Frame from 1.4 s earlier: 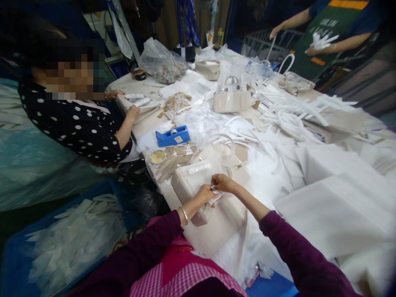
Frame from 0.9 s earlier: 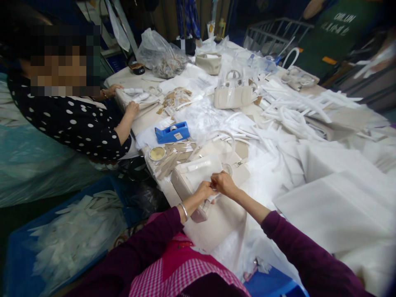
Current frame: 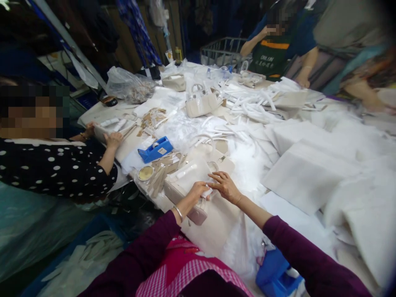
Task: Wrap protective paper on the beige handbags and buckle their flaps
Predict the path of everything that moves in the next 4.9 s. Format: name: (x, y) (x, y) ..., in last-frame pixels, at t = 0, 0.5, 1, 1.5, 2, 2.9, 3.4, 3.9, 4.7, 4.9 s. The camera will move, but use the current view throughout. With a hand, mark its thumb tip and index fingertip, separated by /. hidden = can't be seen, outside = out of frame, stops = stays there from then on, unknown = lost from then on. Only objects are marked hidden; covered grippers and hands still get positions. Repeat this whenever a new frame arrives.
beige handbag: (191, 186) (191, 186) (191, 186) (191, 186) (191, 186) (191, 186) (191, 186) (191, 186) (193, 188) (207, 193)
paper-wrapped beige strap: (207, 192) (214, 190) (215, 191) (214, 190) (207, 184) (208, 185) (209, 186) (210, 183) (216, 187) (216, 187)
piece of clear tape: hidden hidden hidden outside (220, 202) (213, 188) (216, 184) hidden hidden hidden
left hand: (211, 190)/(212, 190) (215, 189)/(213, 188) (215, 190)/(209, 183) (214, 189)/(209, 182) (210, 189)/(206, 183) (209, 190)/(207, 185) (210, 190)/(209, 187) (209, 187)/(208, 186) (187, 167)/(188, 169) (192, 169)/(192, 170)
right hand: (215, 188)/(208, 184) outside (292, 294)/(299, 296) outside (220, 207)/(220, 211) (215, 196)/(214, 194) (216, 191)/(217, 185) (210, 186)/(215, 184) unknown

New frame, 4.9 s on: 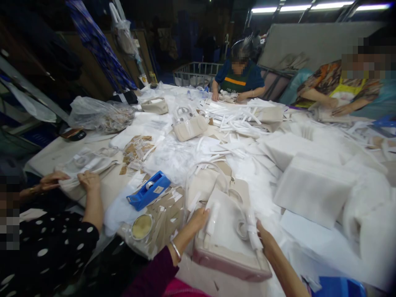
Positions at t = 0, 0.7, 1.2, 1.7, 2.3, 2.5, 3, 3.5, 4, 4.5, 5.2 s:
paper-wrapped beige strap: (213, 219) (213, 219) (212, 189) (222, 208) (232, 214) (230, 212) (231, 212) (237, 204) (229, 195) (227, 197) (231, 198)
left hand: (206, 209)/(205, 210) (184, 177)/(180, 172) (208, 199)/(208, 187) (223, 223)/(227, 224) (239, 215)/(241, 212) (238, 216)/(239, 214) (233, 203)/(236, 203) (241, 210)/(244, 211) (232, 198)/(233, 197) (227, 198)/(231, 194) (234, 211)/(234, 204)
right hand: (257, 221)/(250, 227) (228, 203)/(225, 200) (223, 172)/(223, 181) (246, 190)/(241, 191) (238, 248)/(239, 246) (234, 248)/(232, 253) (234, 240)/(231, 235) (237, 231)/(231, 228) (246, 219)/(236, 225) (239, 211)/(231, 206) (244, 213)/(237, 209)

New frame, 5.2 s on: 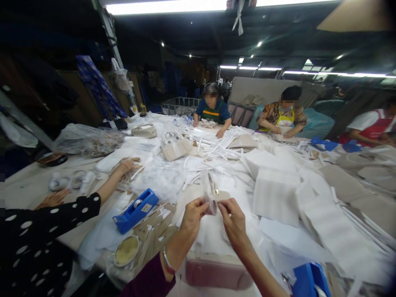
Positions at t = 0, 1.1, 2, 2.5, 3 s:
paper-wrapped beige strap: (210, 196) (220, 192) (210, 186) (209, 188) (208, 191)
left hand: (212, 204)/(213, 201) (221, 196)/(222, 193) unknown
right hand: (219, 205)/(215, 204) (225, 211)/(224, 213) (208, 202)/(206, 200) unknown

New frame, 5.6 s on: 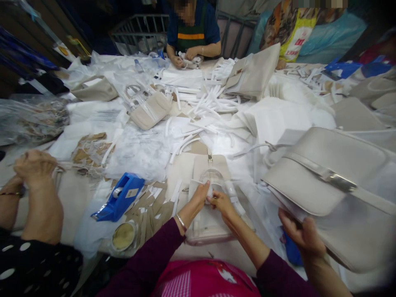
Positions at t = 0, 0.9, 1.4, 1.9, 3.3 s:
paper-wrapped beige strap: (209, 192) (202, 206) (204, 209) (203, 211) (200, 208)
left hand: (211, 182)/(210, 189) (200, 198)/(203, 200) (206, 199)/(204, 203) (206, 201)/(201, 205) (204, 210)/(202, 209)
right hand: (221, 199)/(223, 203) (206, 205)/(205, 205) unknown

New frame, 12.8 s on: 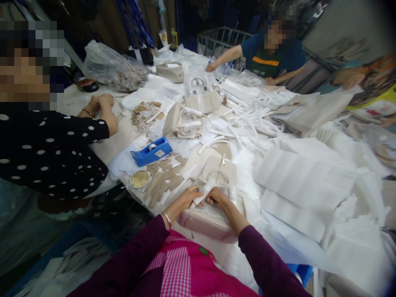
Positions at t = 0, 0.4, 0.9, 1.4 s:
small beige strip: (207, 199) (208, 197) (209, 198) (199, 190)
left hand: (206, 193)/(205, 192) (205, 193)/(202, 203) (207, 196)/(202, 204) (203, 199)/(201, 200)
right hand: (206, 196)/(207, 199) (208, 197)/(208, 197) (215, 200)/(211, 202) (207, 192)/(205, 195)

